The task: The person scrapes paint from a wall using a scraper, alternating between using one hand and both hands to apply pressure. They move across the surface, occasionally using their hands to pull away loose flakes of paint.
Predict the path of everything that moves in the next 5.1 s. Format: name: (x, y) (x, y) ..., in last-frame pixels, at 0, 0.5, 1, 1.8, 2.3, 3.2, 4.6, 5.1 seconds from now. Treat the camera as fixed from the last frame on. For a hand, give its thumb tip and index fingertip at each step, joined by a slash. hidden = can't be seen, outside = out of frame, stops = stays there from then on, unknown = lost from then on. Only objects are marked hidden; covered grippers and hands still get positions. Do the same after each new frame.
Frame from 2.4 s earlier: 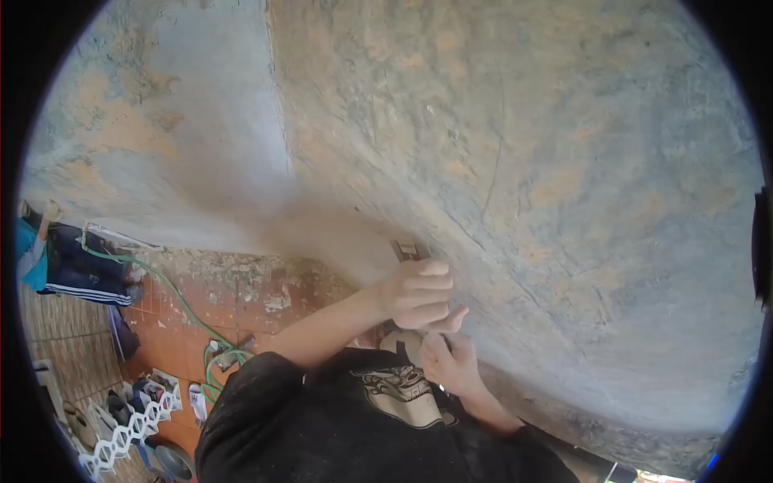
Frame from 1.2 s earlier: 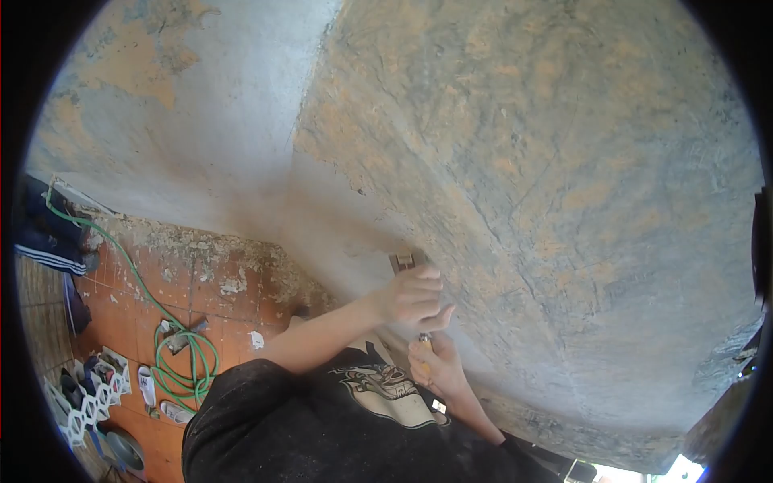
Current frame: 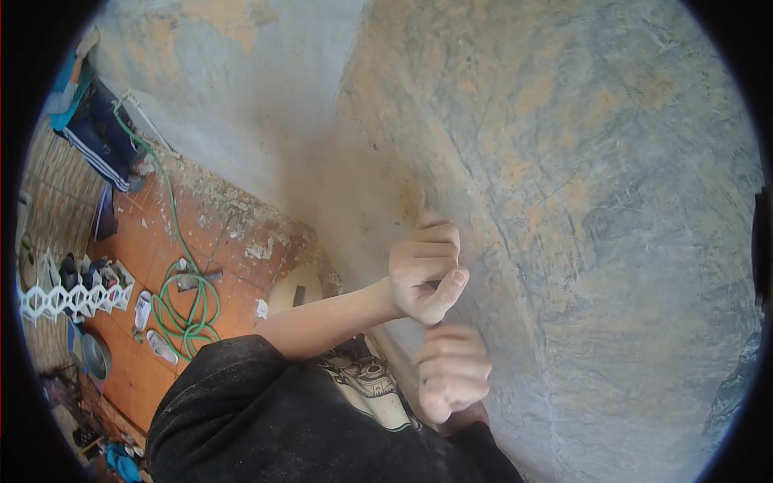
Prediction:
metal paint scraper with yellow handle and red label: (425, 225) (388, 211) (372, 224) (362, 223) (389, 260) (425, 381) (302, 408) (310, 429)
left hand: (467, 262)/(435, 284) (428, 289)/(422, 268) (332, 233)/(309, 210) (307, 222)/(288, 205) (325, 223)/(316, 209) (418, 351)/(415, 366) (246, 354)/(245, 353) (278, 394)/(279, 395)
right hand: (428, 387)/(436, 379) (426, 317)/(432, 328) (380, 253)/(395, 272) (354, 201)/(368, 236) (377, 261)/(393, 283) (471, 441)/(452, 435) (286, 427)/(283, 439) (316, 455)/(315, 453)

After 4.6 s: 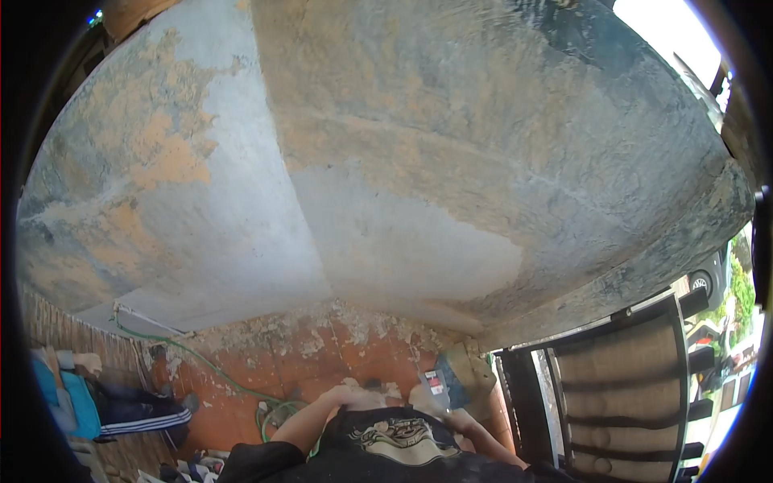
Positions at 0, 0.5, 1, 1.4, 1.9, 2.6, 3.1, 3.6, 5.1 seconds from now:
metal paint scraper with yellow handle and red label: (436, 388) (462, 414) (470, 411) (458, 370) (477, 332) (484, 308) (479, 305) (479, 303) (482, 298)
left hand: (363, 394)/(361, 396) (410, 397)/(413, 402) (391, 433)/(388, 430) (444, 367)/(443, 367) (482, 327)/(484, 321) (491, 339)/(494, 338) (484, 325)/(483, 322) (484, 322)/(484, 319) (489, 317)/(484, 317)
right hand: (439, 414)/(446, 426) (487, 429)/(485, 430) (490, 426)/(489, 428) (475, 381)/(474, 384) (477, 337)/(472, 335) (473, 328)/(468, 330) (472, 324)/(470, 333) (473, 321)/(468, 328) (473, 317)/(468, 325)

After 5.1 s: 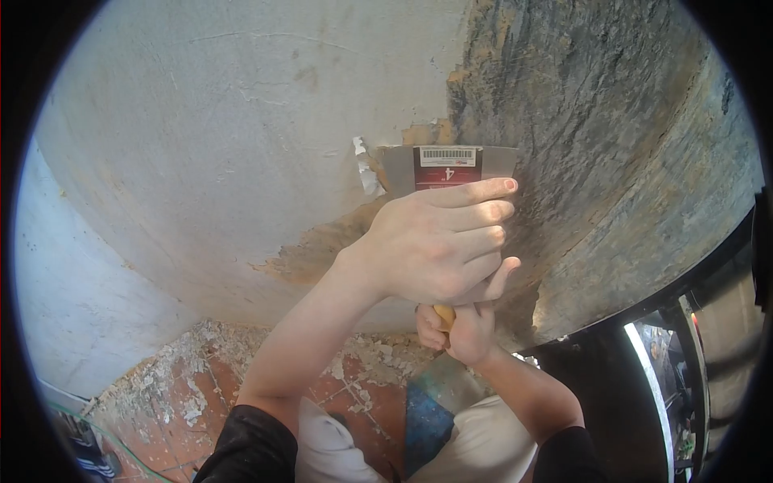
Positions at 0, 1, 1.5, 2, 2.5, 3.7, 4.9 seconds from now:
metal paint scraper with yellow handle and red label: (448, 181) (442, 177) (441, 198) (441, 187) (435, 184) (449, 153) (453, 146)
left hand: (508, 248)/(487, 251) (507, 248)/(483, 259) (503, 265)/(481, 272) (511, 257)/(482, 266) (506, 249)/(484, 256) (522, 223)/(491, 236) (535, 214)/(515, 225)
right hand: (441, 276)/(433, 312) (437, 286)/(443, 346) (448, 290)/(444, 346) (456, 295)/(446, 333) (453, 284)/(441, 328) (464, 260)/(448, 318) (500, 257)/(478, 291)

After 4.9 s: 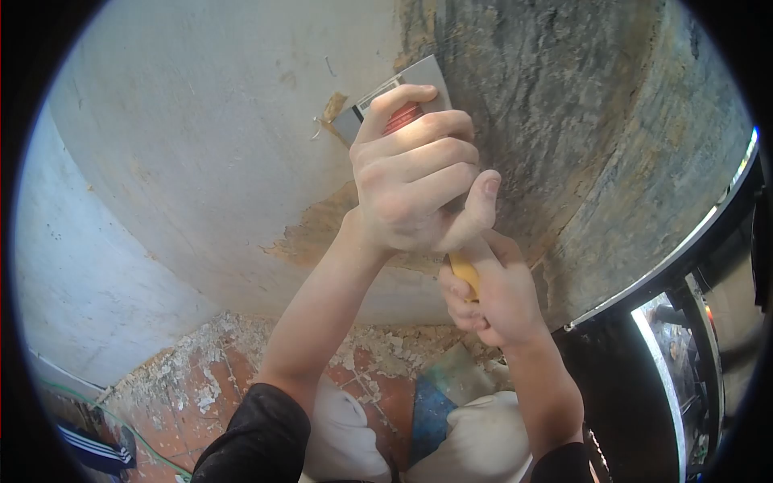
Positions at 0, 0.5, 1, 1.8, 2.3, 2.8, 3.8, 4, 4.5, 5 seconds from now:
metal paint scraper with yellow handle and red label: (405, 120) (426, 150) (421, 136) (377, 133) (362, 119) (420, 188) (432, 175) (380, 162) (424, 181) (404, 175)
left hand: (479, 167)/(467, 182) (484, 199)/(465, 212) (487, 189)/(465, 201) (447, 175)/(432, 190) (429, 159)/(411, 181) (467, 241)/(449, 243) (493, 215)/(472, 216) (458, 200)/(435, 207) (496, 220)/(470, 223) (490, 216)/(464, 222)
right hand: (465, 218)/(448, 253) (455, 260)/(424, 256) (454, 249)/(431, 248) (420, 244)/(400, 235) (383, 241)/(356, 220) (436, 277)/(422, 301) (490, 262)/(474, 262) (454, 256)/(440, 258) (495, 272)/(478, 271) (478, 261)/(464, 267)

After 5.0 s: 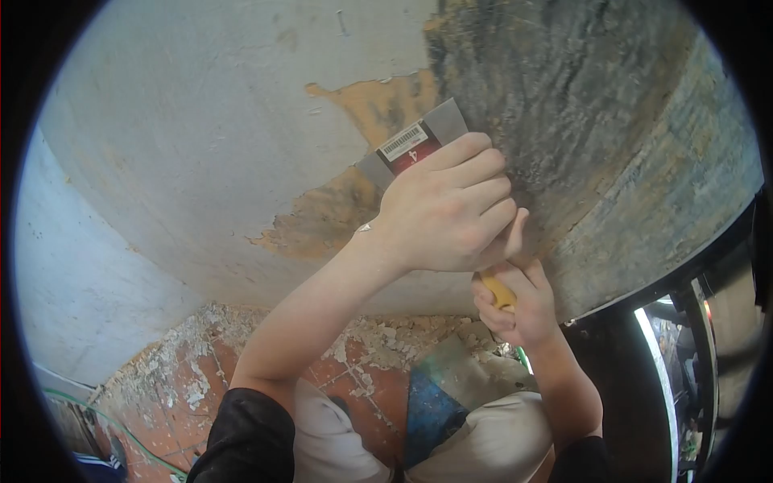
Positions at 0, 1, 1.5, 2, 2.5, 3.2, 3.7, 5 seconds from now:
metal paint scraper with yellow handle and red label: (417, 159) (415, 152) (424, 152) (406, 141) (433, 140) (441, 168) (415, 137) (412, 106)
left hand: (516, 212)/(488, 218) (509, 215)/(483, 218) (505, 261)/(473, 218) (502, 241)/(454, 213) (500, 250)/(463, 209) (498, 272)/(466, 235) (508, 250)/(468, 212) (505, 206)/(461, 187)
right hand: (495, 258)/(479, 265) (485, 256)/(468, 262) (470, 263)/(450, 259) (458, 254)/(431, 234) (465, 255)/(445, 250) (458, 278)/(442, 298) (473, 260)/(443, 260) (460, 240)/(445, 274)

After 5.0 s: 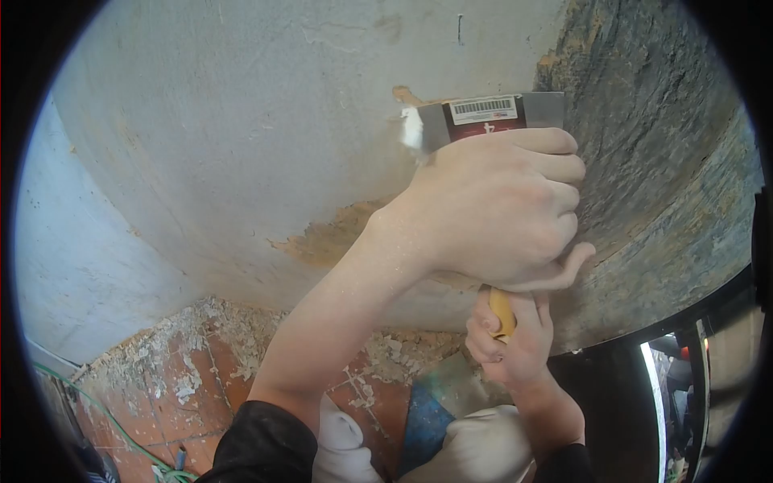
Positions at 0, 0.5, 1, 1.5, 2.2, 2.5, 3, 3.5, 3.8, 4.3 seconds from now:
metal paint scraper with yellow handle and red label: (488, 132) (462, 141) (496, 223) (483, 203) (482, 193) (472, 180) (475, 174) (491, 231) (510, 222) (489, 207)
left hand: (572, 251)/(532, 226) (549, 243)/(512, 234) (543, 303)/(518, 283) (536, 291)/(518, 268) (560, 262)/(532, 263) (544, 249)/(519, 252) (546, 250)/(524, 243) (513, 303)/(505, 293) (526, 291)/(528, 280) (540, 281)/(530, 272)
right hand: (512, 273)/(493, 305) (488, 278)/(467, 294) (499, 303)/(488, 339) (496, 308)/(483, 317) (526, 309)/(505, 323) (506, 300)/(487, 308) (501, 292)/(484, 301) (486, 313)/(474, 337) (501, 318)/(490, 331) (535, 298)/(530, 298)

